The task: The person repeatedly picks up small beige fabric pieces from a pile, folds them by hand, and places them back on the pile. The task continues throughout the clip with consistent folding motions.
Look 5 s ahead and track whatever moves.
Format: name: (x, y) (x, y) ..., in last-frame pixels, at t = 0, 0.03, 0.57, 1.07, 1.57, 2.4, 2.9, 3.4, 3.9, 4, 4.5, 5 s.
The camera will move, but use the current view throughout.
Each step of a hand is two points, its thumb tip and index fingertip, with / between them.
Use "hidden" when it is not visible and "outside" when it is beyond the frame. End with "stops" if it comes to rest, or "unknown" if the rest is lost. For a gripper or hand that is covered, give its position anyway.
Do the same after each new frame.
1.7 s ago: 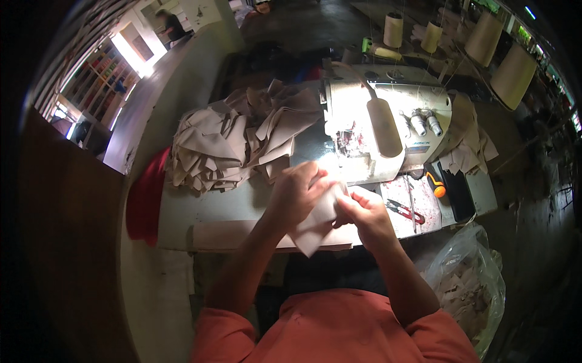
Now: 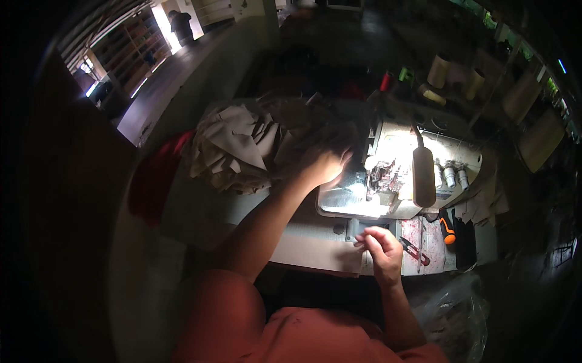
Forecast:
beige fabric strip: (329, 145) (328, 145) (313, 141) (313, 138) (280, 127) hidden hidden hidden hidden hidden hidden hidden
left hand: (349, 158)/(351, 148) (350, 157)/(351, 146) (347, 167)/(350, 164) (349, 145)/(352, 140) (314, 116)/(315, 114) (324, 168)/(328, 162) (304, 157)/(309, 153) (322, 137)/(325, 136) (333, 142)/(332, 136) (332, 132)/(330, 125) (325, 136)/(331, 125) (328, 145)/(333, 138)
right hand: (370, 237)/(366, 230) (366, 232)/(362, 224) (347, 229)/(342, 219) (347, 202)/(343, 195) (353, 210)/(349, 205) outside unknown

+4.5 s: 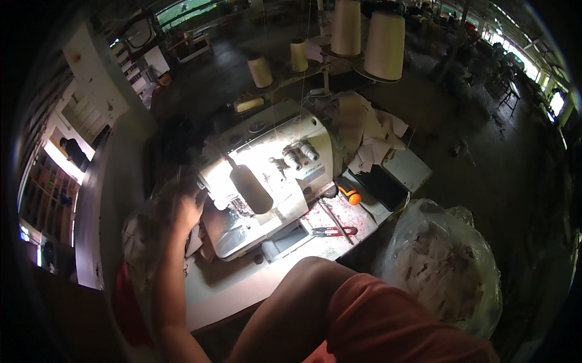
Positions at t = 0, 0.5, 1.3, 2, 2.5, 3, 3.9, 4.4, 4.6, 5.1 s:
beige fabric strip: (232, 299) (232, 299) (232, 299) (232, 299) (232, 299) (232, 299) (232, 299) (225, 303) (228, 302) (220, 303)
left hand: (202, 196)/(200, 185) (209, 201)/(208, 194) (216, 204)/(214, 198) unknown

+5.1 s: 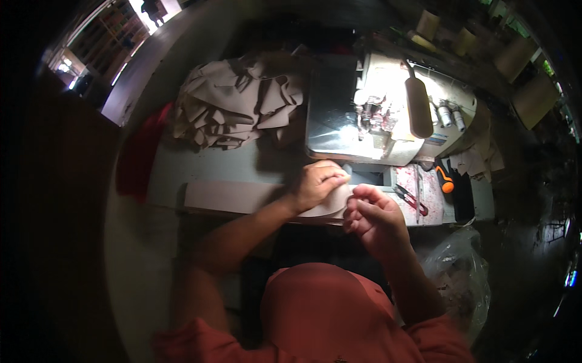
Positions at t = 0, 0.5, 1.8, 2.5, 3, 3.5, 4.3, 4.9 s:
beige fabric strip: (264, 197) (261, 199) (338, 194) (338, 200) (347, 163) (345, 141) (322, 101) (319, 100)
beige fabric strip: hidden hidden (297, 200) (297, 200) (297, 200) (297, 200) (297, 200) (273, 199)
left hand: (343, 180)/(345, 179) (331, 182)/(334, 182) (342, 216)/(333, 170) (339, 176)/(341, 175) (341, 157)/(348, 148) (336, 150)/(343, 137) (320, 124)/(320, 119) (345, 190)/(345, 187)
right hand: (359, 203)/(352, 192) (370, 201)/(370, 181) (351, 193)/(339, 188) (353, 200)/(353, 186) (357, 182)/(356, 171) (352, 168)/(347, 158) (200, 279)/(191, 257) (365, 205)/(367, 199)

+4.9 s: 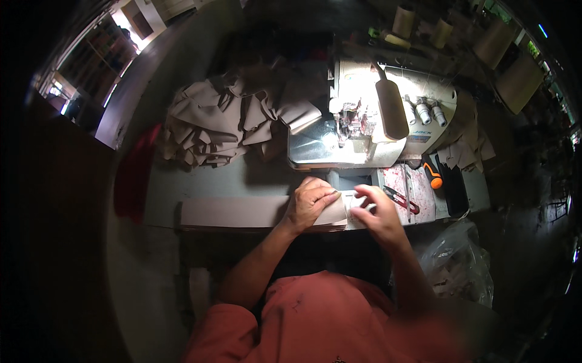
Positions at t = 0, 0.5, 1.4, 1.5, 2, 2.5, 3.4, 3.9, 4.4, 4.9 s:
beige fabric strip: (264, 211) (255, 208) (312, 215) (319, 215) (313, 221) (323, 218) (313, 225) (332, 172) (320, 170) (309, 134)
left hand: (333, 197)/(333, 193) (168, 207)/(178, 190) (305, 188)/(307, 179) (309, 199)/(309, 193) (320, 209)/(316, 201) (317, 217)/(313, 213) (317, 203)/(308, 197) (327, 168)/(330, 162) (325, 142)/(328, 139) (311, 126)/(313, 120)
right hand: (353, 209)/(355, 204) (349, 194)/(344, 192) (339, 199)/(335, 198) (347, 200)/(344, 199) (329, 214)/(334, 208) (334, 206)/(335, 197) (330, 225)/(327, 205) (337, 188)/(334, 184) (338, 174)/(334, 164) (358, 192)/(353, 184)

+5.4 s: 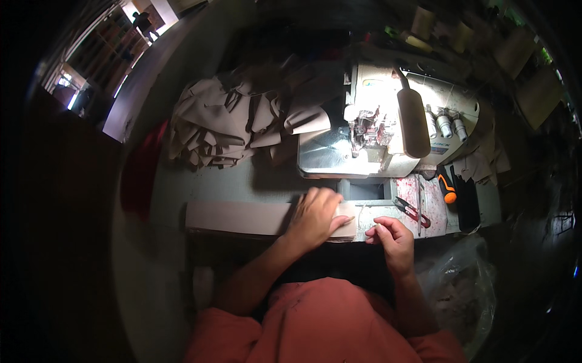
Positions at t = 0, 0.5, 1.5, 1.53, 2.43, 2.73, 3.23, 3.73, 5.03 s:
beige fabric strip: (268, 219) (267, 218) (333, 222) (332, 221) (327, 216) (339, 186) (327, 159) (312, 104) (304, 101)
beige fabric strip: hidden hidden (246, 224) (246, 224) (246, 224) (246, 224) (246, 224) (246, 224) (270, 205)
left hand: (344, 216)/(337, 205) (341, 212)/(341, 206) (345, 243)/(330, 191) (342, 234)/(330, 189) (339, 192)/(332, 187) (346, 174)/(347, 165) (334, 169)/(339, 158) (321, 107)/(323, 99) (250, 225)/(269, 207)
right hand: (379, 227)/(373, 222) (354, 219)/(358, 211) (345, 227)/(337, 221) (344, 228)/(336, 222) (347, 220)/(347, 208) (349, 199)/(354, 186) (348, 183)/(343, 173) (375, 220)/(369, 214) (302, 202)/(302, 196)

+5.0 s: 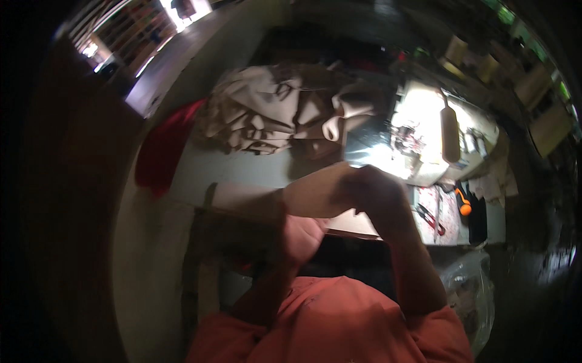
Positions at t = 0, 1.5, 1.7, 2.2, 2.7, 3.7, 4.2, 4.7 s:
beige fabric strip: (318, 191) (379, 184) (379, 186) (380, 171) (354, 103) (357, 110) stops
beige fabric strip: (259, 204) (259, 204) (259, 204) (259, 204) (259, 204) (303, 206) stops
left hand: (288, 209)/(308, 195) (383, 172)/(385, 165) (380, 173)/(384, 166) (386, 158)/(388, 151) (372, 109)/(375, 81) (372, 208)/(374, 206) (371, 208)/(374, 206) (230, 198)/(246, 186)
right hand: (352, 190)/(351, 186) (384, 197)/(382, 191) (386, 200)/(392, 185) (389, 187)/(384, 179) (398, 211)/(392, 204) (379, 218)/(381, 216) (388, 217)/(393, 211) (378, 206)/(375, 205)

